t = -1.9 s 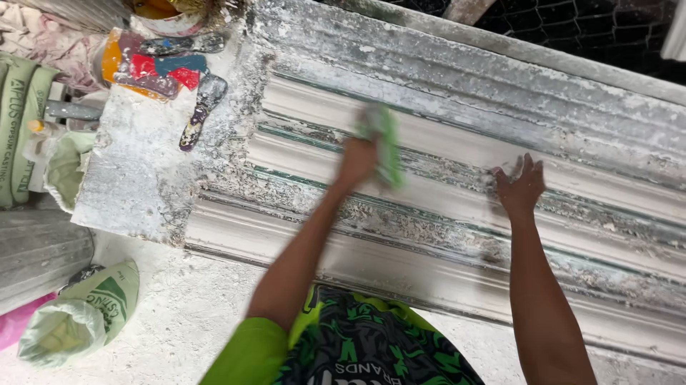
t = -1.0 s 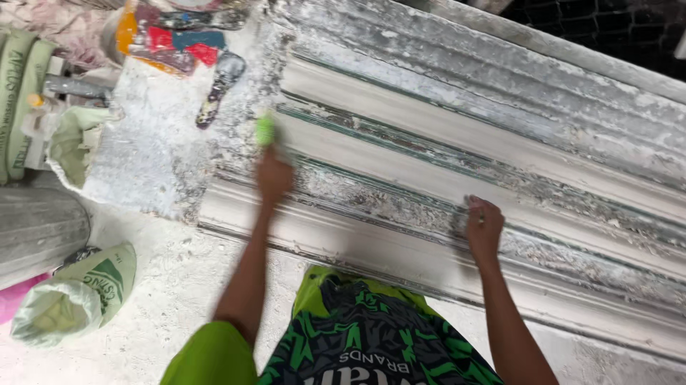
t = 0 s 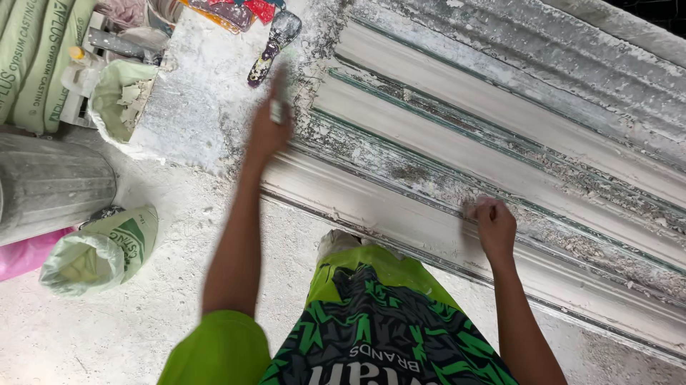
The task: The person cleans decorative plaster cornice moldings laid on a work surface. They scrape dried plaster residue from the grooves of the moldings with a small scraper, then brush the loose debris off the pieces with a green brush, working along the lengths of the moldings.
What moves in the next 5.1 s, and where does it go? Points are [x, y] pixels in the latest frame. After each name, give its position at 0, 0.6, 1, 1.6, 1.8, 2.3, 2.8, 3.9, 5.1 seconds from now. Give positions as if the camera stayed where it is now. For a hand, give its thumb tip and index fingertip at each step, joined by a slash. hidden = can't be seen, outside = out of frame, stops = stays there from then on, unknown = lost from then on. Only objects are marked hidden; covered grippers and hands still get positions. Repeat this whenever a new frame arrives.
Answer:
green scrub brush: [280, 96] [226, 167] [216, 167] [232, 197] [232, 195] [290, 179] [440, 248] [480, 276] [426, 186]
left hand: [298, 104]/[293, 75] [228, 159]/[223, 153] [213, 170]/[209, 153] [222, 198]/[230, 179] [254, 198]/[238, 171] [284, 187]/[275, 157] [432, 237]/[436, 201] [466, 277]/[459, 249] [438, 169]/[409, 141]
right hand: [477, 200]/[477, 198] [426, 229]/[422, 223] [421, 248]/[418, 240] [393, 266]/[391, 257] [401, 274]/[403, 265] [457, 292]/[454, 289] [485, 273]/[479, 263] [514, 282]/[517, 265] [561, 276]/[551, 271]

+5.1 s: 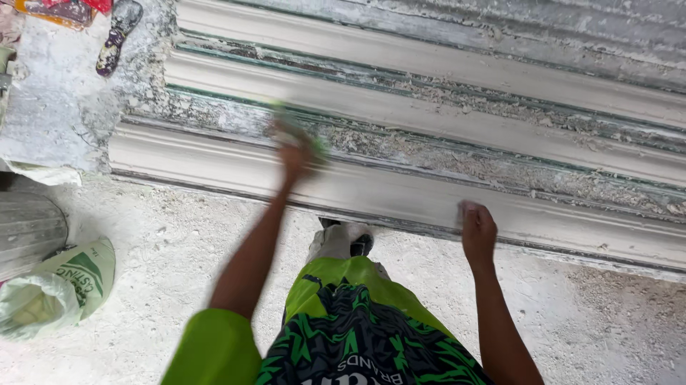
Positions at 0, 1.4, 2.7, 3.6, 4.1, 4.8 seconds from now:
green scrub brush: [299, 139] [339, 85] [308, 22] [588, 75] [454, 54] [417, 69]
left hand: [300, 117]/[269, 97] [343, 67]/[331, 58] outside [590, 57]/[569, 31] [452, 22]/[428, 15] [426, 56]/[402, 30]
right hand: [470, 204]/[465, 203] [461, 174]/[479, 158] [510, 112]/[521, 100] [606, 131]/[625, 113] [595, 131]/[609, 113] [601, 128]/[617, 112]

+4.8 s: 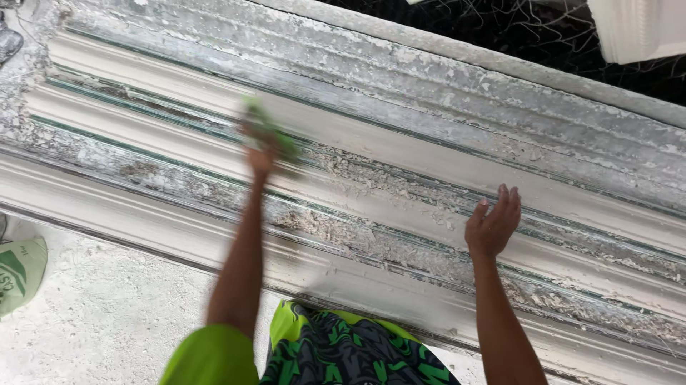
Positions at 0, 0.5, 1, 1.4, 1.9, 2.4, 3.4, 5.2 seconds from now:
green scrub brush: [268, 129] [270, 122] [377, 177] [351, 206] [217, 215] [252, 205] [207, 271] [414, 328]
left hand: [273, 118]/[251, 90] [278, 128]/[253, 91] [359, 179]/[354, 152] [345, 205]/[340, 180] [224, 201]/[225, 184] [236, 214]/[228, 189] [212, 279]/[198, 262] [416, 346]/[418, 350]
right hand: [486, 201]/[505, 186] [506, 217]/[524, 207] [458, 186]/[472, 171] [427, 220]/[440, 203] [465, 273]/[481, 258] [465, 305]/[488, 291] [415, 327]/[399, 314] [465, 331]/[439, 324]

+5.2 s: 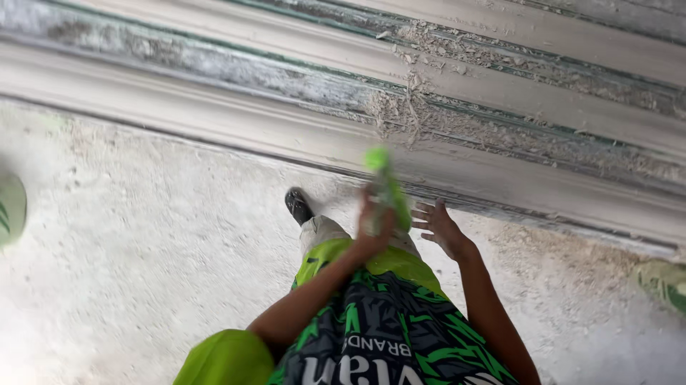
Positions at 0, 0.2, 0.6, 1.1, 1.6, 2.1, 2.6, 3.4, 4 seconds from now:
green scrub brush: [386, 190] [421, 203] [383, 194] [277, 130] [378, 141] [431, 178] [395, 143] [441, 118] [401, 72]
left hand: [389, 210]/[390, 208] [403, 210]/[398, 176] [399, 204]/[394, 204] [279, 138]/[253, 107] [362, 145]/[358, 107] [423, 168]/[415, 140] [404, 138]/[378, 101] [447, 140]/[434, 102] [401, 57]/[392, 36]
right hand: [440, 199]/[417, 205] [466, 203]/[444, 210] [469, 207]/[450, 211] [491, 207]/[483, 202] [493, 171]/[500, 158] [448, 149]/[461, 131] [477, 139]/[495, 122] [499, 149]/[517, 132] [499, 152]/[520, 132]

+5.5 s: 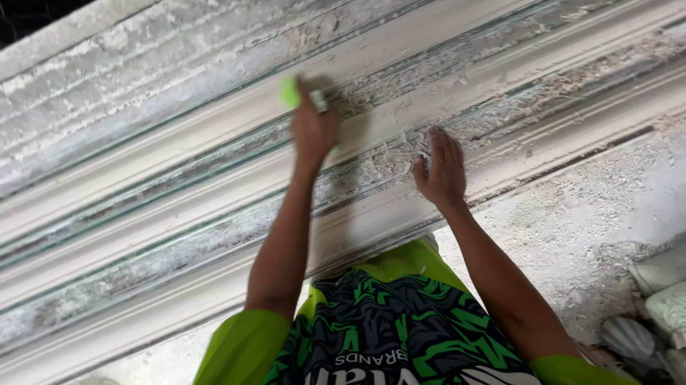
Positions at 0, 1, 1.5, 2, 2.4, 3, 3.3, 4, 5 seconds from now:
green scrub brush: [308, 104] [291, 113] [375, 101] [362, 97] [252, 107] [244, 56] [351, 48] [395, 25] [396, 1]
left hand: [324, 101]/[294, 69] [278, 119]/[237, 98] [372, 97]/[333, 87] [360, 102]/[316, 98] [270, 103]/[240, 94] [238, 73]/[196, 57] [337, 29]/[329, 23] [375, 11]/outside outside
right hand: [421, 157]/[432, 130] [436, 148]/[441, 124] [448, 58]/[445, 46] [447, 53]/[446, 24] [451, 51]/[447, 22] [448, 52]/[448, 22] [449, 53]/[449, 24] [449, 55]/[450, 21] outside

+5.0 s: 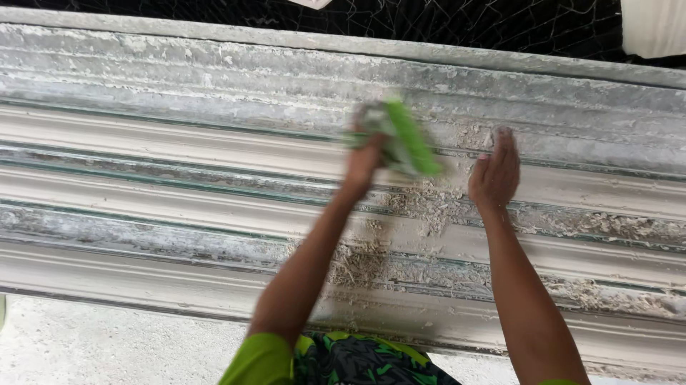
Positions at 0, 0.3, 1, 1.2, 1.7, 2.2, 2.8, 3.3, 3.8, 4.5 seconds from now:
green scrub brush: [398, 137] [354, 142] [341, 132] [485, 166] [272, 185] [254, 189] [234, 212] [350, 246] [397, 280] [372, 300]
left hand: [372, 123]/[361, 104] [337, 131]/[303, 121] [346, 118]/[335, 107] [486, 153]/[485, 121] [253, 184]/[227, 168] [238, 193]/[219, 167] [234, 225]/[207, 205] [342, 258]/[334, 240] [387, 280]/[378, 242] [364, 289]/[355, 254]
right hand: [489, 152]/[502, 129] [480, 150]/[491, 128] [532, 195]/[526, 190] [545, 143]/[536, 134] [498, 192]/[484, 190] [493, 198]/[492, 181] [483, 218]/[481, 212] [444, 226]/[441, 214] [438, 268]/[439, 260] [418, 316]/[428, 306]

